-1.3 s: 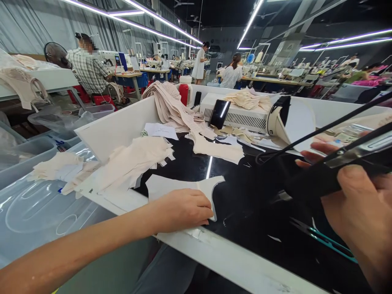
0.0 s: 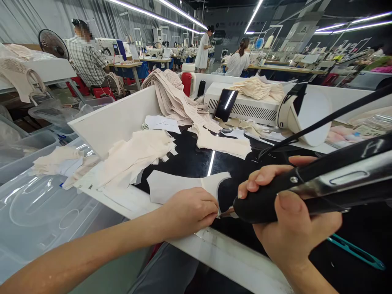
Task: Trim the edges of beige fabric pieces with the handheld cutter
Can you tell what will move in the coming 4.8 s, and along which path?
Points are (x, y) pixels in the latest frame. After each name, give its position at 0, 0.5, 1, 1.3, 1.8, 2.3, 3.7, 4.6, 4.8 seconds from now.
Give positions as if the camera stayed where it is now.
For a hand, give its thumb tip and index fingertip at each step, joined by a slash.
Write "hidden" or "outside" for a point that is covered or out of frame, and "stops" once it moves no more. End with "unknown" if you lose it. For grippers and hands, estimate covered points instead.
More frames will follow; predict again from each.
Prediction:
beige fabric piece: (185, 185) (185, 184) (185, 184) (186, 184) (185, 185) (185, 185) (183, 193) (175, 195) (174, 196)
black handheld electric cutter: (322, 184) (322, 184) (322, 181) (323, 181) (323, 177) (319, 180) (348, 154) (313, 153) (312, 151)
left hand: (216, 213)/(216, 218) (213, 213)/(218, 215) (214, 218)/(217, 212) (215, 217)/(217, 212) (214, 217)/(216, 213) (217, 217)/(218, 212) (211, 232)/(213, 227) (224, 206)/(225, 200) (224, 206)/(225, 200)
right hand: (269, 182)/(292, 162) (268, 184)/(292, 163) (268, 181)/(291, 162) (269, 181)/(292, 162) (273, 176)/(296, 158) (265, 175)/(288, 160) (296, 153)/(331, 153) (272, 154)/(301, 155) (269, 155)/(298, 155)

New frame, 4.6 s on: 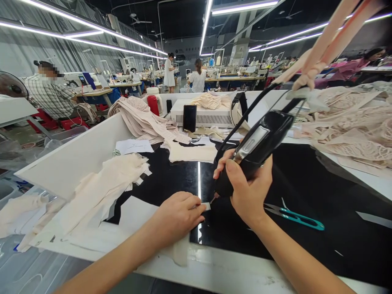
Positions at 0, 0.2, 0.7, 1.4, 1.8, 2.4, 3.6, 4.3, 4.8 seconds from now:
black handheld electric cutter: (254, 149) (253, 149) (252, 148) (255, 154) (260, 154) (245, 151) (251, 155) (259, 154) (257, 154)
left hand: (205, 215)/(205, 209) (205, 215)/(205, 208) (205, 216)/(206, 208) (203, 214)/(205, 209) (197, 213)/(198, 213) (198, 214)/(199, 214) (198, 214)/(200, 214) (198, 215)/(200, 214) (192, 213)/(197, 212)

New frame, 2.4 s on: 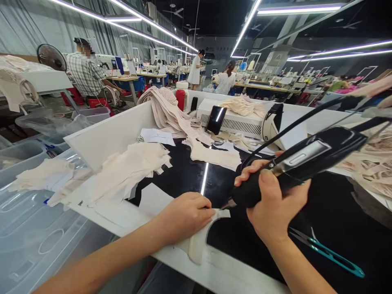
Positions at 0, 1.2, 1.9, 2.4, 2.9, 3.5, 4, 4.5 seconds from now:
beige fabric piece: (171, 214) (170, 212) (171, 211) (170, 211) (178, 200) (179, 197) (181, 200) (184, 202)
black handheld electric cutter: (297, 166) (307, 172) (316, 173) (313, 172) (325, 187) (333, 202) (329, 201) (313, 186)
left hand: (213, 216)/(212, 216) (212, 216)/(212, 216) (211, 216)/(213, 216) (207, 213)/(212, 214) (188, 212)/(202, 217) (191, 211)/(201, 216) (216, 267)/(216, 223) (218, 275)/(218, 226)
right hand: (256, 166)/(277, 163) (261, 172)/(282, 165) (269, 172)/(293, 167) (265, 173)/(288, 169) (268, 183)/(294, 179) (264, 194)/(298, 187) (261, 194)/(296, 187) (267, 179)/(299, 169)

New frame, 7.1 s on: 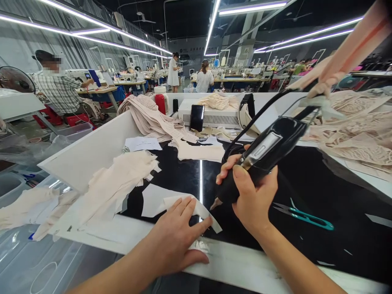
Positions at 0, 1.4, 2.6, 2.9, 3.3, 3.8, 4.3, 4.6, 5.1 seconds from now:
beige fabric piece: (176, 203) (185, 209) (184, 209) (185, 207) (183, 207) (185, 207) (186, 207) (186, 206) (185, 215)
black handheld electric cutter: (262, 155) (269, 143) (275, 168) (278, 168) (279, 169) (269, 163) (261, 161) (261, 157) (258, 162)
left hand: (207, 265)/(210, 219) (184, 214)/(188, 212) (208, 229)/(210, 234) (201, 224)/(208, 226) (202, 226)/(208, 222) (203, 227)/(210, 224) (207, 230)/(212, 223) (207, 232)/(213, 224) (212, 239)/(215, 228)
right hand: (227, 164)/(243, 160) (234, 150)/(251, 149) (238, 179)/(251, 171) (237, 180)/(251, 172) (239, 180)/(253, 167) (234, 169)/(252, 155) (227, 168)/(247, 154) (227, 164)/(247, 153) (224, 170)/(243, 154)

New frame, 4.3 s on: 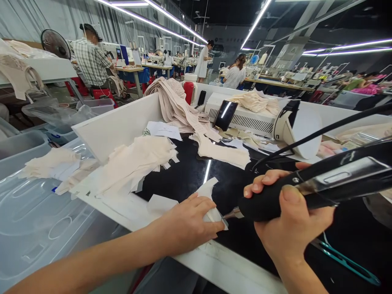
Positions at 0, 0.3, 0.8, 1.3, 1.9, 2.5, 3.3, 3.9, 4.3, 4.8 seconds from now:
beige fabric piece: (196, 203) (197, 202) (194, 211) (197, 211) (198, 211) (199, 211) (192, 236) (193, 241) stops
black handheld electric cutter: (325, 181) (326, 177) (322, 181) (338, 195) (333, 184) (309, 173) (328, 185) (329, 186) (329, 185) (317, 175)
left hand: (215, 232)/(221, 227) (215, 234)/(222, 228) (219, 243)/(225, 233) (218, 236)/(218, 232) (212, 235)/(214, 228) (211, 236)/(215, 227) (203, 205)/(210, 209) (203, 239)/(212, 222) stops
right hand: (271, 178)/(299, 167) (272, 173)/(300, 166) (267, 179)/(294, 167) (278, 190)/(302, 177) (273, 182)/(290, 178) (256, 172)/(275, 172) (268, 184)/(286, 181) (269, 188)/(286, 184) (267, 186)/(283, 184) (261, 176)/(280, 173)

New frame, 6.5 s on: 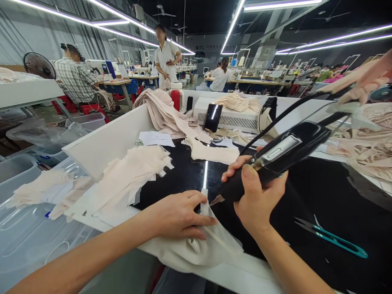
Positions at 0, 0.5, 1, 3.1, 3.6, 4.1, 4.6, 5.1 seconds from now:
beige fabric piece: (196, 247) (193, 244) (193, 238) (200, 268) (186, 260) stops
black handheld electric cutter: (277, 158) (315, 155) (352, 154) (367, 159) stops
teal thread snips: (332, 238) (332, 238) (332, 238) hidden hidden (231, 267) (224, 261) (223, 258)
left hand: (208, 241)/(216, 223) (206, 218)/(213, 208) (207, 213)/(205, 218) (228, 248)/(207, 239) (219, 254)/(209, 248) (215, 254)/(208, 253) (209, 250)/(205, 251) (209, 250)/(203, 251)
right hand: (239, 161)/(255, 159) (247, 159)/(268, 158) (264, 178)/(274, 165) unknown

